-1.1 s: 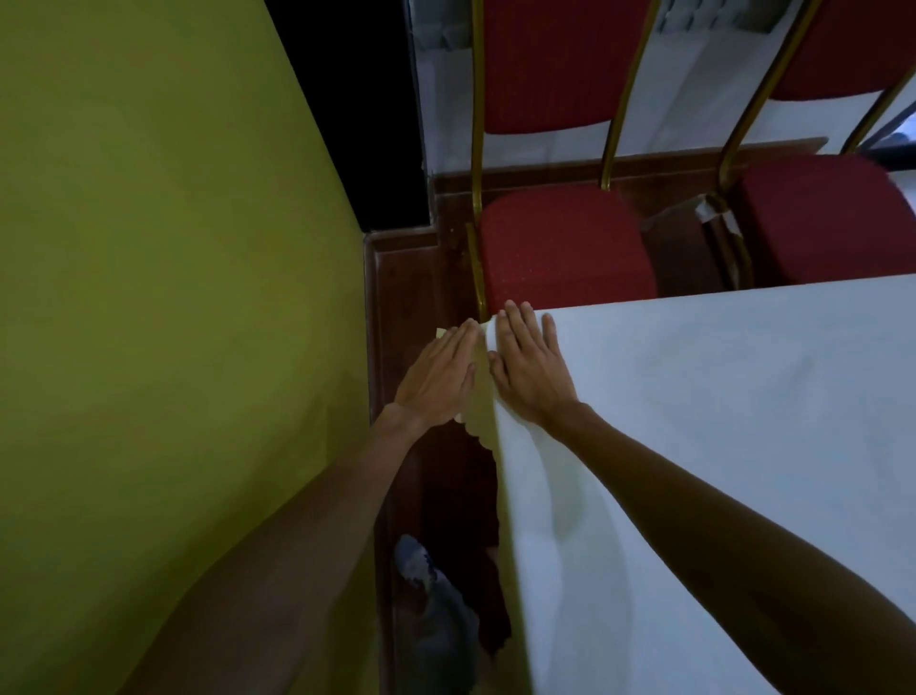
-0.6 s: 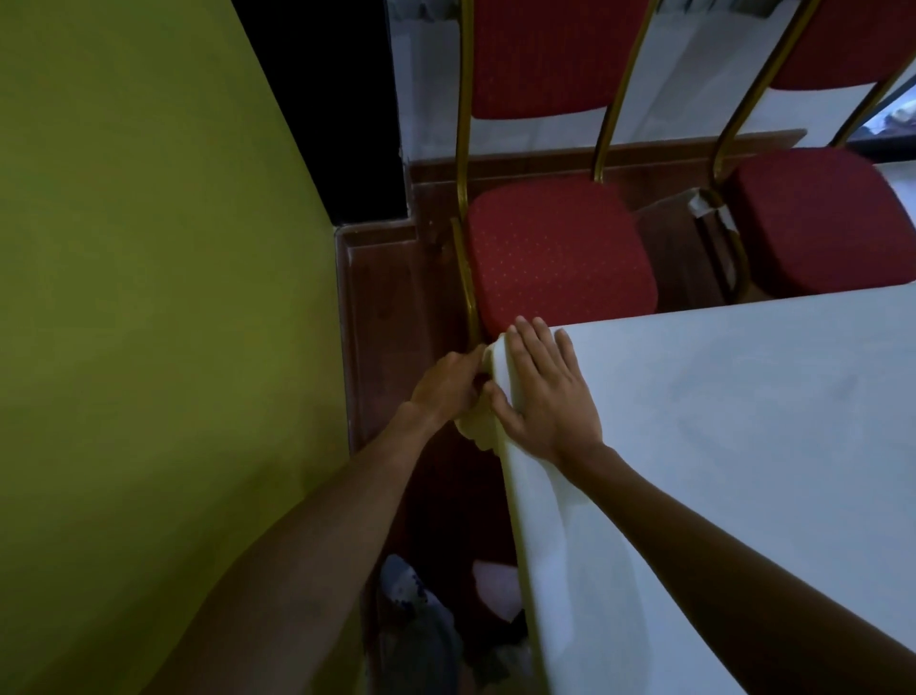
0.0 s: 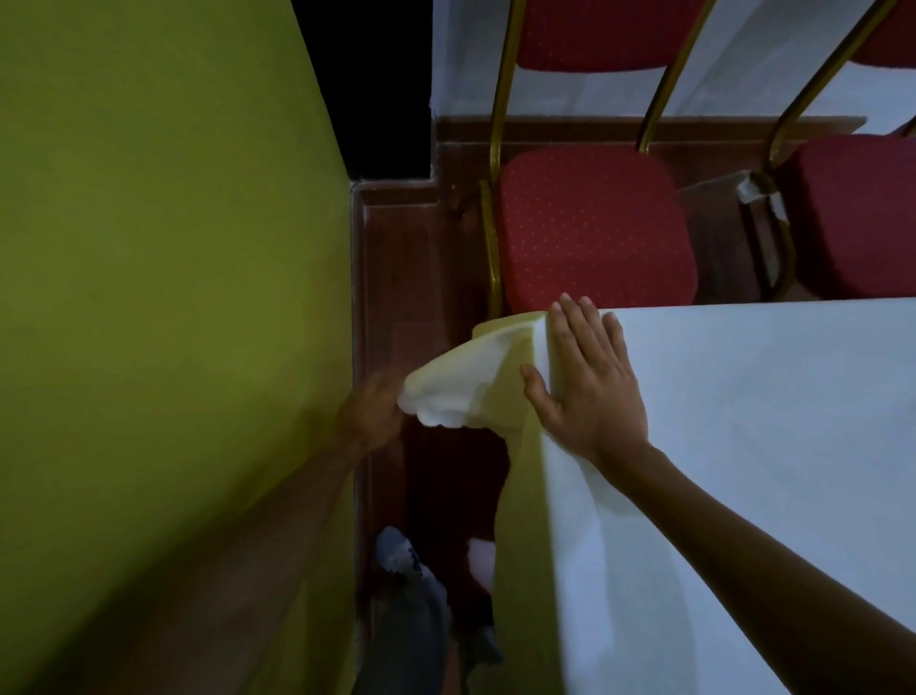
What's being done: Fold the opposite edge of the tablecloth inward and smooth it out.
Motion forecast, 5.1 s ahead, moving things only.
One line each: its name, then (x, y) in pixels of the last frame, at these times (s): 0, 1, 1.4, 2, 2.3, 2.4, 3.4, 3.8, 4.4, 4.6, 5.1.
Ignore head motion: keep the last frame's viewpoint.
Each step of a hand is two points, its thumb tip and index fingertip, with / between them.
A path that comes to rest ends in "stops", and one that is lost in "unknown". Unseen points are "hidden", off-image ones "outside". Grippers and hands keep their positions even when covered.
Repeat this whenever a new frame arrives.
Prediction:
white tablecloth: (744, 487) (754, 481) (760, 476) (745, 467) (752, 454) (755, 450) (756, 445) (757, 442) (758, 438) (752, 432) (742, 425)
left hand: (400, 404)/(397, 386) (413, 362)/(411, 354) (439, 486)/(435, 460) (423, 510)/(402, 480) (468, 422)/(426, 373) (500, 389)/(466, 324) (529, 377)/(510, 296) unknown
right hand: (531, 364)/(564, 304) (531, 362)/(566, 303) (529, 360)/(588, 298) (526, 322)/(565, 286) (527, 319)/(564, 279) (525, 320)/(563, 273) (522, 322)/(558, 269) stops

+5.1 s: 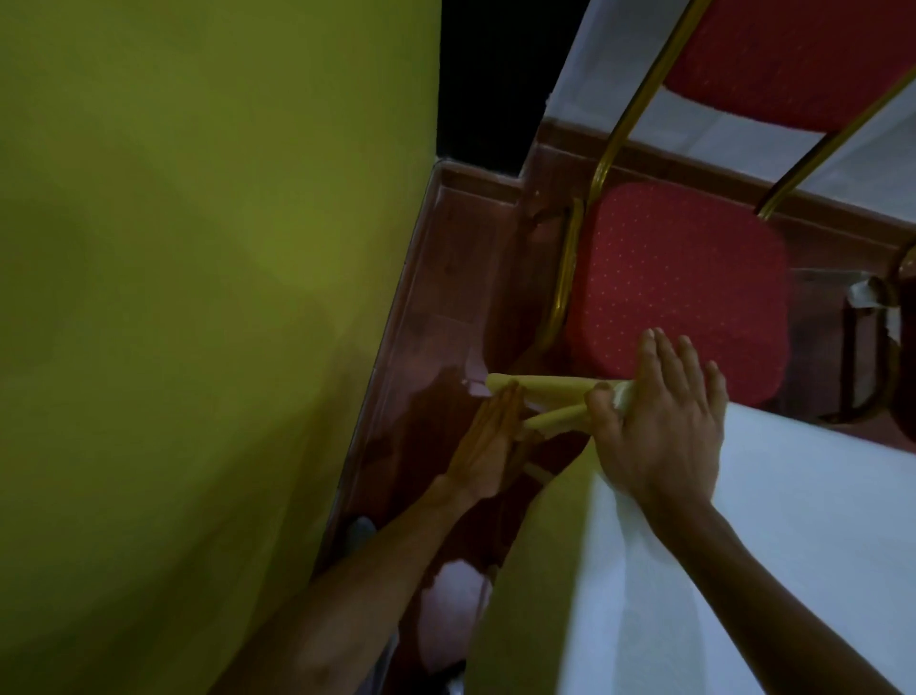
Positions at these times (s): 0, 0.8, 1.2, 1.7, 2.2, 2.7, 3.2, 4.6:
white tablecloth: (773, 545) (782, 545) (783, 535) (756, 532) (808, 606) stops
left hand: (527, 433)/(510, 392) (567, 437)/(561, 372) (530, 430)/(510, 372) (575, 454)/(561, 370) (699, 495)/(676, 399) (731, 542)/(691, 450) (724, 694)/(684, 586) outside
right hand: (605, 383)/(655, 334) (606, 383)/(656, 335) (606, 384)/(656, 332) (615, 381)/(649, 330) (837, 509)/(871, 437) (776, 551)/(806, 474) (836, 682)/(894, 602) outside

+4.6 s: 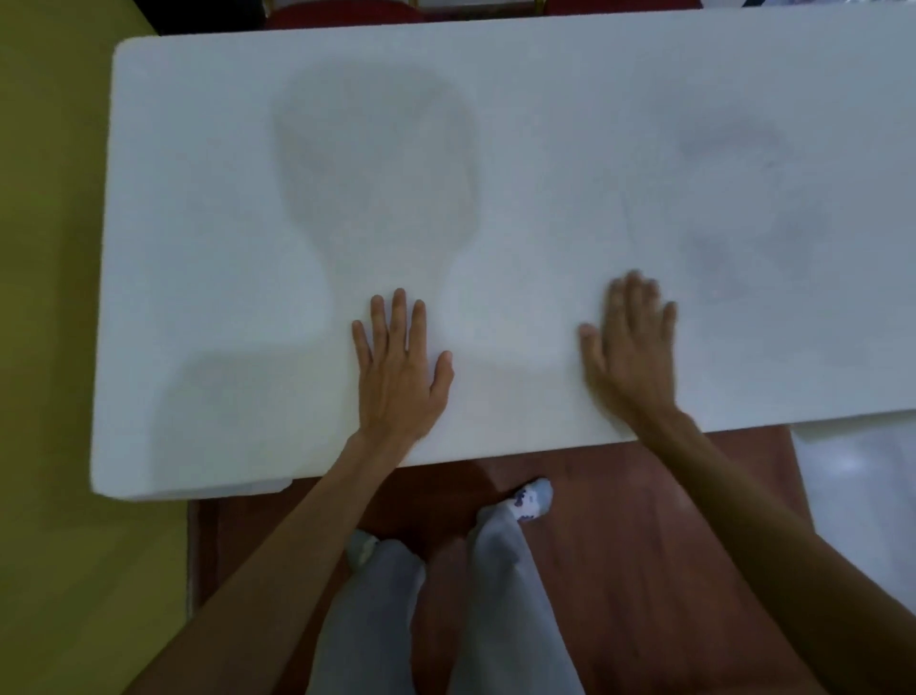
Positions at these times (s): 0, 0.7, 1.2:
left hand: (440, 354)/(413, 306) (496, 299)/(467, 256) (468, 313)/(432, 278)
right hand: (589, 326)/(622, 285) (640, 253)/(666, 210) (601, 258)/(622, 220)

